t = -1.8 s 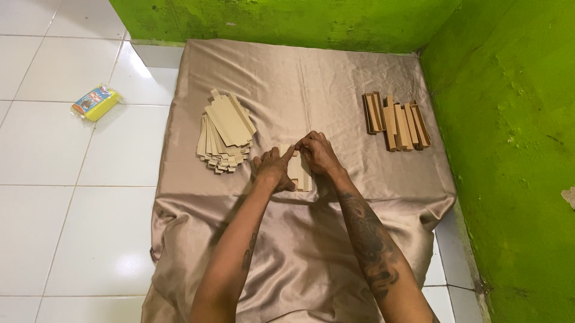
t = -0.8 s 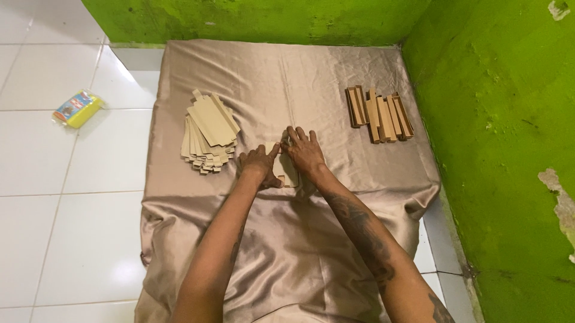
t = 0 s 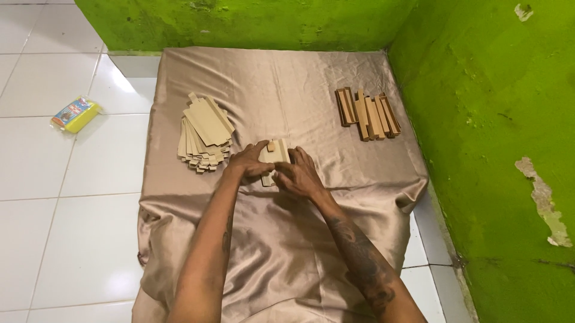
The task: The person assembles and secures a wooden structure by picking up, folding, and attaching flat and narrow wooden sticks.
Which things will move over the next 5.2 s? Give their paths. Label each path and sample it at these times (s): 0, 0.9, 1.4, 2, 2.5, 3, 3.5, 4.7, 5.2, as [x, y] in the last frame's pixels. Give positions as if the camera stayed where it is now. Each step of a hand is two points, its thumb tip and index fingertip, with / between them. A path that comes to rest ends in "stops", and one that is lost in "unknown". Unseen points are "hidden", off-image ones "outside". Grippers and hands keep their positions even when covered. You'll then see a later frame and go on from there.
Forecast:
left hand: [279, 169]/[266, 143] [252, 163]/[257, 159] [261, 169]/[263, 168] [265, 170]/[262, 168] [261, 165]/[263, 167] [271, 180]/[271, 172] [284, 186]/[276, 168] [288, 186]/[283, 169] [288, 180]/[279, 166]
right hand: [279, 177]/[275, 167] [313, 167]/[311, 163] [300, 169]/[299, 166] [302, 170]/[301, 166] [298, 170]/[298, 168] [298, 180]/[298, 175] [286, 178]/[281, 169] [295, 161]/[293, 148] [290, 167]/[288, 165]

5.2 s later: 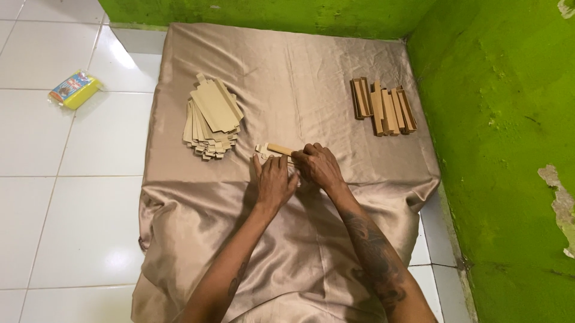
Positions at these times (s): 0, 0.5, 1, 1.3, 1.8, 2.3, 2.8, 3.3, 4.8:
left hand: [295, 175]/[286, 159] [281, 157]/[277, 156] [277, 153]/[281, 155] [275, 156]/[278, 156] [288, 167]/[284, 153] [282, 160]/[283, 159] [283, 160]/[283, 154] [281, 161]/[285, 158] [288, 161]/[284, 159]
right hand: [299, 161]/[296, 159] [301, 159]/[300, 158] [290, 161]/[301, 154] [305, 161]/[312, 151] [306, 161]/[304, 154] stops

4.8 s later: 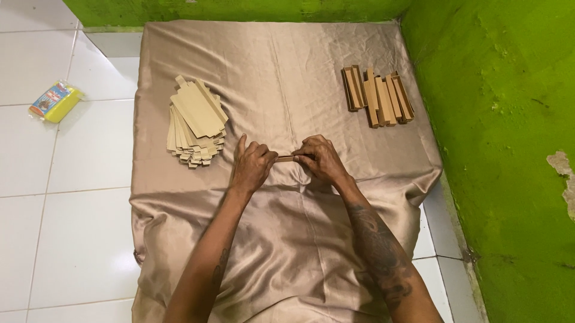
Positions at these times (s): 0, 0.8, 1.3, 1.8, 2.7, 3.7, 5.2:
tan cardboard box blank: [284, 159] [291, 153] [290, 151] [296, 148] [296, 150] stops
left hand: [277, 159]/[274, 156] [282, 158]/[286, 152] [290, 156]/[295, 152] [297, 152]/[294, 151] [297, 151]/[296, 151] [300, 155]/[301, 149] [306, 156]/[305, 149]
right hand: [296, 160]/[294, 155] [304, 152]/[317, 140] [305, 154]/[309, 146] [308, 152]/[309, 149] [304, 157]/[310, 146] [305, 157]/[311, 142] [316, 152]/[317, 142]

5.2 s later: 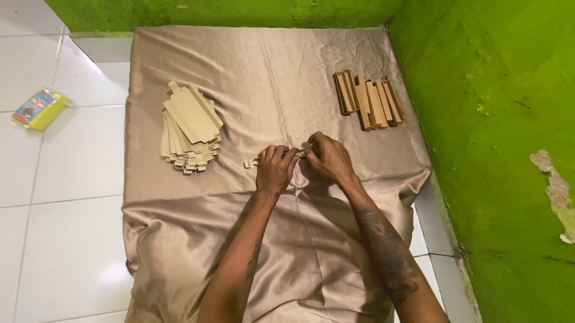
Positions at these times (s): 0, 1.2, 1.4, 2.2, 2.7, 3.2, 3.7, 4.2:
tan cardboard box blank: [293, 154] [293, 154] [292, 153] [267, 151] stops
left hand: [299, 158]/[298, 151] [297, 156]/[295, 152] [295, 155]/[294, 149] [267, 179]/[274, 160] [267, 179]/[270, 166] [269, 180]/[275, 167] [269, 176]/[274, 162] [273, 177]/[277, 163]
right hand: [308, 154]/[310, 144] [302, 161]/[298, 140] [301, 156]/[296, 148] [282, 172]/[277, 165] [275, 175]/[274, 169] [274, 177]/[278, 174] [277, 175]/[276, 173] [280, 187]/[277, 177]

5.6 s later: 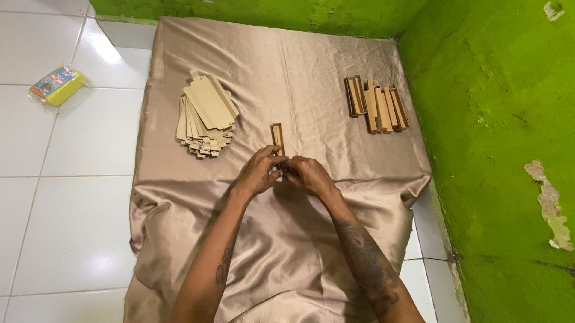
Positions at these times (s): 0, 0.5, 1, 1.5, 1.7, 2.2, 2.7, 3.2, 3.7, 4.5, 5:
tan cardboard box blank: [279, 147] [279, 148] [289, 152] [291, 157] [291, 155] [288, 154] [288, 155] [290, 157] [291, 154] [377, 99] [372, 101]
left hand: [280, 174]/[286, 162] [278, 176]/[286, 161] [267, 162]/[272, 136] [276, 165]/[274, 155] [275, 167]/[272, 153] [270, 162]/[267, 158] [264, 165]/[264, 159] [263, 165]/[264, 161] [266, 164]/[263, 141] [275, 164]/[267, 153] [274, 162]/[266, 152]
right hand: [287, 176]/[286, 171] [286, 176]/[285, 172] [303, 178]/[303, 173] [307, 164]/[307, 160] [307, 167]/[309, 150] [305, 165]/[305, 162] [303, 164]/[303, 161] [304, 164]/[301, 160] [306, 163]/[303, 158] [381, 112]/[383, 108] [300, 118]/[305, 110]

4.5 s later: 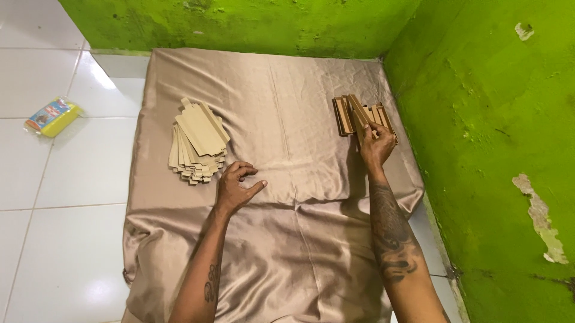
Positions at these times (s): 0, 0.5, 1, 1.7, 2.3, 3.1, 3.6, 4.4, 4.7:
tan cardboard box blank: [202, 128] [202, 128] [213, 131] [265, 178] [266, 172] [272, 169] [273, 168] [272, 176] [273, 168]
left hand: [264, 184]/[257, 173] [264, 182]/[256, 173] [261, 185]/[260, 180] [246, 168]/[246, 173] [242, 165]/[241, 168] [238, 165]/[243, 166] [241, 176]/[245, 166] [251, 184]/[250, 168] [256, 190]/[251, 169]
right hand: [367, 127]/[369, 123] [287, 137]/[292, 129] [235, 140]/[241, 138] [292, 164]/[288, 160] [300, 170]/[301, 161] [304, 168]/[306, 160] [303, 179]/[297, 167] [293, 200]/[291, 175] [293, 184]/[292, 178]

